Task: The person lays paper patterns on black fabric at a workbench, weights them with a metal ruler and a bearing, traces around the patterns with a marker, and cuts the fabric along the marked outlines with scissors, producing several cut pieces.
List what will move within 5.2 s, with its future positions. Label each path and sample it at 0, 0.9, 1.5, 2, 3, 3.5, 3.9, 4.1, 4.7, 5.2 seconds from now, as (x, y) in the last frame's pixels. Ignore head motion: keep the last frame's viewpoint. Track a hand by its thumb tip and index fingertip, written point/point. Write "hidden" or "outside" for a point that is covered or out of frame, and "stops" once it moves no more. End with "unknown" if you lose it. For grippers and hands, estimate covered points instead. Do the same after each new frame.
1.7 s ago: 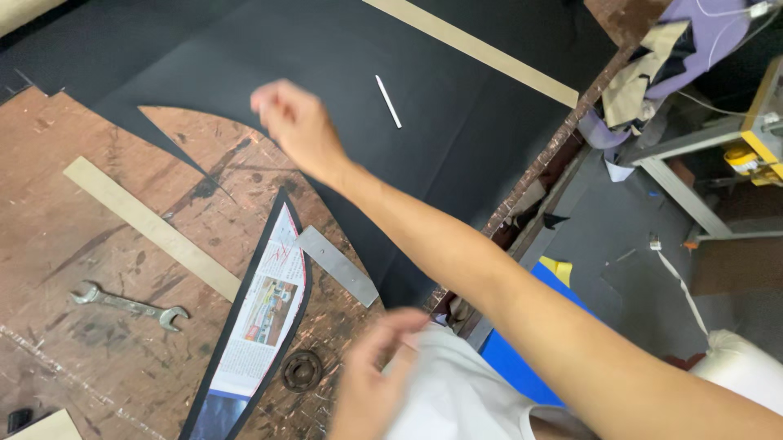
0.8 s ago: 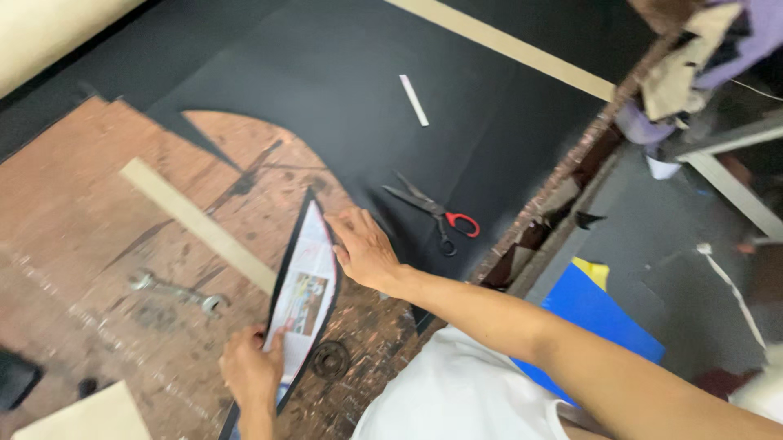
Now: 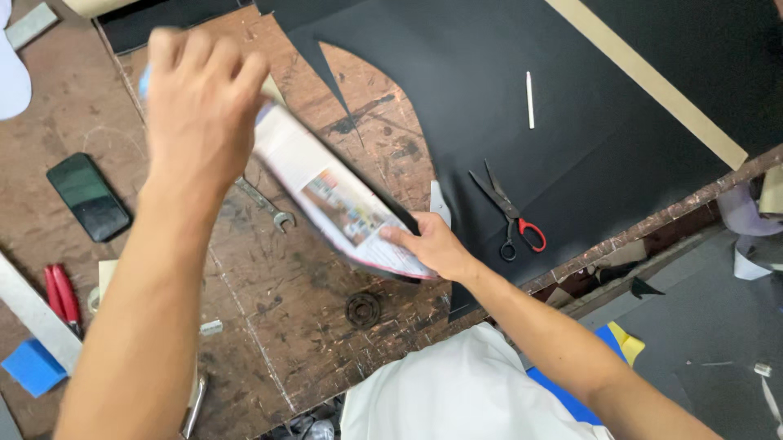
curved newspaper pattern with blue tip: (306, 177) (328, 182) (313, 162) (267, 168) stops
curved black fabric piece with beige backing: (349, 174) (350, 186) (346, 177) (326, 178) (326, 178) (326, 178) (326, 178) (333, 181) (347, 188) (459, 249)
white marker pen: (530, 100) (523, 99) (407, 189) (398, 273) (369, 268) (375, 273) (394, 247) (404, 239) (403, 256) (542, 199)
left hand: (256, 98)/(249, 78) (371, 276)/(333, 226) (364, 237)/(335, 196) (344, 259)/(302, 218) (374, 295)/(336, 239) (373, 295)/(335, 238) (375, 294)/(334, 238) (396, 300)/(356, 252) (362, 281)/(364, 240) (422, 259)/(420, 237)
right hand: (386, 234)/(382, 236) (513, 108)/(527, 83) (417, 203)/(407, 182) (386, 278)/(389, 278) (364, 273)/(352, 265) (368, 276)/(363, 270) (385, 243)/(380, 233) (391, 239)/(386, 224) (405, 282)/(392, 261) (535, 241)/(520, 229)

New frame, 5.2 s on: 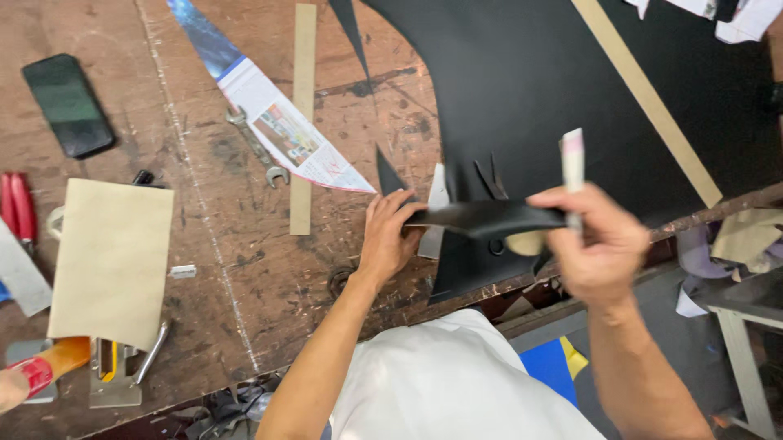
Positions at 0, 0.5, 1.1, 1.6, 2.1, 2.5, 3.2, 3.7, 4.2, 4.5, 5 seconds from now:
curved black fabric piece with beige backing: (471, 218) (503, 95) (540, 138) (692, 208) (496, 118) (480, 106) (480, 133) (472, 135) (466, 141) stops
short flat metal ruler: (436, 205) (436, 205) (436, 205) (436, 205) (436, 205) (442, 171) (391, 211) stops
white marker pen: (573, 171) (557, 166) (548, 164) (649, 142) (581, 147) (546, 170) (515, 211) (531, 187) stops
scissors with red and black handles: (499, 196) (499, 196) (513, 193) (604, 137) (600, 166) stops
left hand: (422, 231)/(424, 207) (500, 185)/(501, 185) (553, 230)/(533, 214) (741, 205)/(749, 185) (525, 1)/outside (471, 197)/(471, 168) (447, 209)/(431, 177) (500, 253)/(484, 194) (494, 250)/(476, 191) stops
right hand: (554, 214)/(544, 198) (612, 24)/(615, 30) (534, 202)/(540, 173) (622, 184)/(629, 150) (552, 172)/(560, 152) (538, 201)/(542, 177) (512, 237)/(510, 214) (518, 213)/(520, 185) stops

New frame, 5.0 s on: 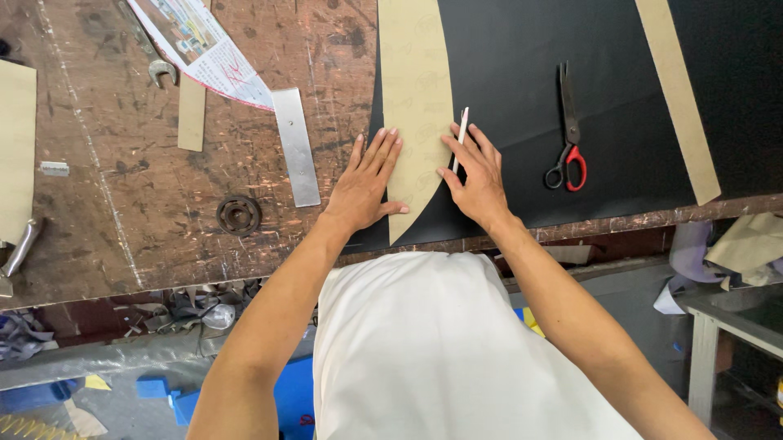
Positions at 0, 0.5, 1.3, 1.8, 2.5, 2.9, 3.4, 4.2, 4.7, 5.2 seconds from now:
short flat metal ruler: (295, 147) (292, 127) (337, 134) (414, 134) (413, 130) (430, 113) outside outside stops
white marker pen: (460, 138) (486, 141) (537, 172) (541, 177) (447, 91) (470, 85) outside (539, 87) (607, 202) (580, 166)
dark round bearing: (239, 215) (239, 215) (239, 215) (239, 215) (270, 200) (402, 167) (422, 165) stops
steel open-ended wrench: (143, 42) (143, 42) (143, 42) (143, 42) (143, 42) (143, 42) (143, 42) (143, 42) (122, 2) (164, 59)
left hand: (408, 215)/(397, 138) (342, 161)/(304, 127) (355, 156)/(320, 140) (423, 154)/(391, 131) (298, 203)/(256, 178) (414, 185)/(399, 134) (429, 184)/(424, 137) (437, 179)/(424, 133) (172, 30)/(139, 13) (195, 43)/(155, 25)
right hand: (440, 172)/(445, 138) (462, 170)/(467, 140) (509, 195)/(515, 170) (512, 199)/(518, 175) (399, 131)/(429, 97) (415, 116)/(447, 87) outside (517, 108)/(515, 96) (584, 213)/(582, 202) (558, 183)/(555, 172)

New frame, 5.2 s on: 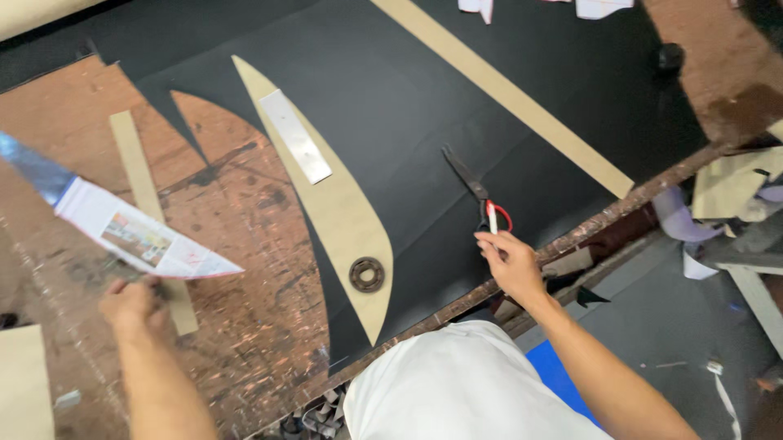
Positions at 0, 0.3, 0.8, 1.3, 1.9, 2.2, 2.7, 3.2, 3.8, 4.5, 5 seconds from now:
curved newspaper pattern with blue tip: (113, 222) (113, 222) (113, 222) (113, 222) (113, 222) (113, 222) (113, 222) (113, 222) (113, 222) (113, 222) (139, 223)
short flat metal ruler: (296, 136) (296, 136) (293, 133) (330, 183) (332, 191) (331, 190) (337, 201) stops
white marker pen: (493, 224) (362, 163) (331, 128) (369, 185) (419, 223) (365, 198) (371, 204) (397, 211) (412, 251) (423, 251) (508, 264)
steel open-ended wrench: (137, 276) (282, 251) (338, 235) (330, 246) (282, 112) stops
left hand: (155, 259)/(122, 258) (296, 250)/(274, 244) (352, 240)/(336, 233) (335, 244)/(320, 237) (289, 109)/(274, 109) (293, 114)/(271, 106) (299, 117)/(268, 107) (298, 120)/(271, 106) (356, 312)/(341, 289) (307, 288)/(292, 276) (204, 242)/(175, 237)
right hand: (483, 244)/(477, 235) (357, 188)/(353, 176) (301, 170)/(313, 140) (341, 221)/(354, 192) (396, 247)/(402, 228) (344, 225)/(351, 203) (342, 234)/(357, 205) (373, 237)/(382, 214) (402, 282)/(398, 258) (411, 281)/(411, 254) (492, 283)/(491, 268)

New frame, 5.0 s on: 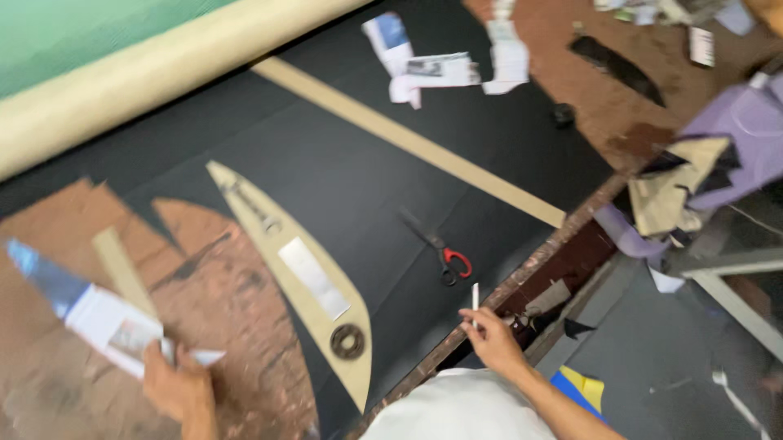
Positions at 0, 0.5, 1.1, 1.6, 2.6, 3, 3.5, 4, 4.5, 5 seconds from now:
curved newspaper pattern with blue tip: (116, 330) (319, 305) (585, 236) (641, 182) (632, 118) outside outside outside outside hidden
white marker pen: (475, 306) (516, 264) (621, 197) (696, 150) (682, 63) (665, 14) outside (649, 68) (618, 98) (557, 181)
left hand: (183, 335)/(154, 334) (355, 284)/(355, 289) (650, 215)/(647, 213) (703, 162)/(683, 140) (680, 85)/(670, 79) (624, 121)/(610, 118) (627, 127)/(612, 122) (656, 128)/(635, 122) (660, 222)/(642, 226) (635, 328)/(623, 336)
right hand: (464, 326)/(461, 312) (523, 284)/(522, 247) (665, 242)/(655, 203) (691, 152)/(679, 146) (696, 68)/(679, 62) outside outside (656, 60)/(647, 57) (624, 89)/(615, 86) (566, 176)/(554, 172)

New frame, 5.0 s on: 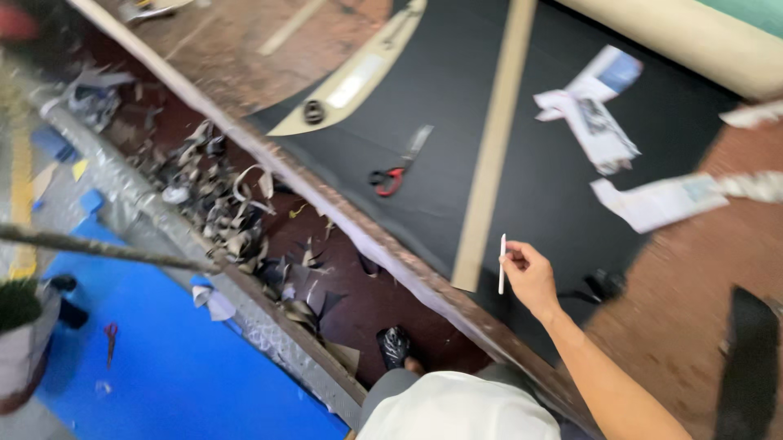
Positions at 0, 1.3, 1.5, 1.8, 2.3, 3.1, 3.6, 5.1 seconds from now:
white marker pen: (502, 264) (431, 138) (425, 142) (425, 142) (425, 142) hidden hidden hidden
scissors with red and black handles: (405, 163) (403, 161) (393, 162) (394, 158) (356, 184) (236, 195) stops
left hand: (367, 422)/(359, 414) (284, 106)/(287, 99) (315, 92)/(319, 84) (310, 102)/(319, 96) (304, 90)/(313, 90) (247, 117)/(269, 124) stops
right hand: (501, 255)/(503, 243) (391, 141)/(404, 131) (364, 150)/(379, 136) (358, 145)/(379, 133) (312, 160)/(343, 167) (194, 175)/(209, 182) stops

